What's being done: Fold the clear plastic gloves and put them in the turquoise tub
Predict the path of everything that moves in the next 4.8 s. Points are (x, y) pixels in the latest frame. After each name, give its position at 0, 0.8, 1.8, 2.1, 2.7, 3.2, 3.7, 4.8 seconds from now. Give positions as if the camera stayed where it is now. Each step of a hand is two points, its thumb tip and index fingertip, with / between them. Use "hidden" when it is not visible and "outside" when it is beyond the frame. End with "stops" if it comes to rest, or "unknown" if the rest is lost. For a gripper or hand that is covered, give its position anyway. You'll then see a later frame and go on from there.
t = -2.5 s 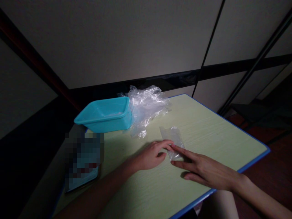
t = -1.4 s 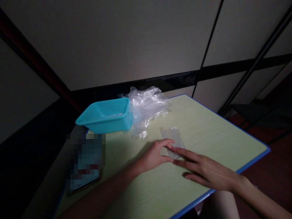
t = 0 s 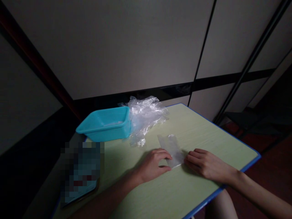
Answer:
clear plastic glove: (172, 151) (172, 150) (171, 146) (169, 144) stops
left hand: (170, 170)/(173, 162) (171, 167)/(174, 162) (166, 158)/(167, 150) (164, 151)/(162, 139) (163, 148)/(158, 134) (160, 147)/(159, 135) (168, 158)/(169, 142) unknown
right hand: (187, 163)/(189, 166) (188, 162)/(184, 164) (180, 149)/(182, 152) (173, 140)/(177, 142) (175, 143)/(171, 136) (169, 160)/(167, 139) (169, 161)/(166, 140) (175, 163)/(170, 140)

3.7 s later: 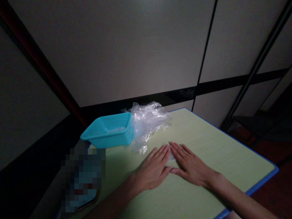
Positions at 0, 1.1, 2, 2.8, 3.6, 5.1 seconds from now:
clear plastic glove: (171, 153) (171, 152) (171, 153) (173, 153) (167, 151) (167, 159)
right hand: (172, 172)/(169, 147) (178, 174)/(173, 148) (179, 173)/(173, 149) (183, 160)/(185, 163) (169, 144)/(173, 145) (168, 153)/(162, 146)

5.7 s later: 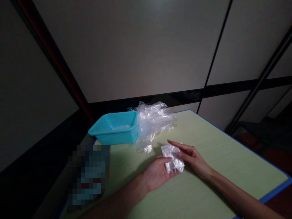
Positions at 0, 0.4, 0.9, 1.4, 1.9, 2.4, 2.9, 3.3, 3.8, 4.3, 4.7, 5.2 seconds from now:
clear plastic glove: (172, 159) (172, 159) (175, 154) (178, 153) (163, 126) (131, 114) (118, 125) (115, 129) (116, 131) stops
left hand: (173, 160)/(176, 154) (172, 161)/(176, 154) (175, 163)/(181, 161) (177, 163)/(190, 168) (135, 141)/(138, 128) (131, 152)/(134, 136) (131, 158)/(135, 139) (134, 151)/(136, 133) (135, 150)/(136, 133) stops
right hand: (177, 155)/(169, 142) (176, 154)/(170, 148) (177, 151)/(173, 144) (178, 149)/(175, 141) (161, 121)/(160, 118) (129, 111)/(126, 107) (121, 121)/(112, 123) (117, 125)/(113, 123) (116, 127)/(113, 124) (119, 129)/(116, 126) (115, 125)/(115, 122) (112, 118)/(111, 117)

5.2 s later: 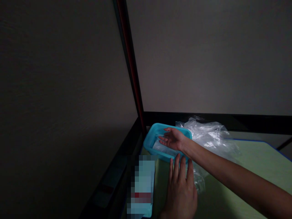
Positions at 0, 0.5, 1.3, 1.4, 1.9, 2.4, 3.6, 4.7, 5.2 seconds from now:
clear plastic glove: (164, 146) (164, 146) (164, 146) (169, 142) stops
clear plastic glove: hidden hidden hidden hidden hidden hidden (218, 150) (249, 183) outside
left hand: (189, 183)/(191, 161) (190, 184)/(191, 161) (188, 183)/(191, 161) (187, 182)/(191, 160) (184, 176)/(190, 157) outside/(246, 210) (221, 216)/(228, 210) (217, 211)/(225, 194) (214, 195)/(218, 195)
right hand: (164, 131)/(163, 130) (163, 133)/(162, 133) (161, 142)/(159, 141) (169, 141)/(165, 140) (229, 153)/(225, 153) (224, 166)/(217, 164) (219, 141)/(218, 139) outside/(273, 190) outside/(282, 200)

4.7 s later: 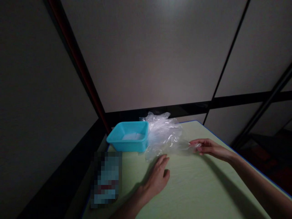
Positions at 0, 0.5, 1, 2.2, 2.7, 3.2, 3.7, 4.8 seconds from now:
clear plastic glove: (180, 145) (185, 177) (189, 180) (207, 200) (203, 189) (204, 187) (203, 186) (201, 184)
left hand: (166, 171)/(171, 159) (161, 160)/(163, 159) (187, 201)/(201, 193) (195, 174)/(195, 160) (197, 162)/(190, 148) (195, 164)/(191, 152) (187, 168)/(183, 154) (177, 174)/(177, 156)
right hand: (197, 149)/(190, 144) (194, 148)/(192, 147) (186, 156)/(184, 156) (187, 148)/(184, 148) (190, 141)/(185, 140) (188, 152)/(182, 143) (187, 157)/(181, 144) (197, 146)/(194, 137)

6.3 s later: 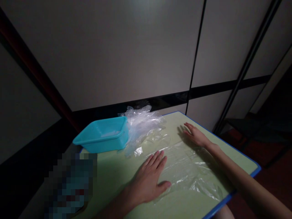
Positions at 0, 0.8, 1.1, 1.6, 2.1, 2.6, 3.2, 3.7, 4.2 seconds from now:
clear plastic glove: (185, 172) (181, 170) (179, 171) (178, 169) (178, 170) (177, 170) (176, 166) stops
right hand: (183, 131)/(183, 125) (195, 139)/(195, 132) (200, 145)/(199, 135) (200, 145)/(199, 134) (199, 146)/(199, 134) (202, 143)/(202, 134) (204, 154)/(205, 143) stops

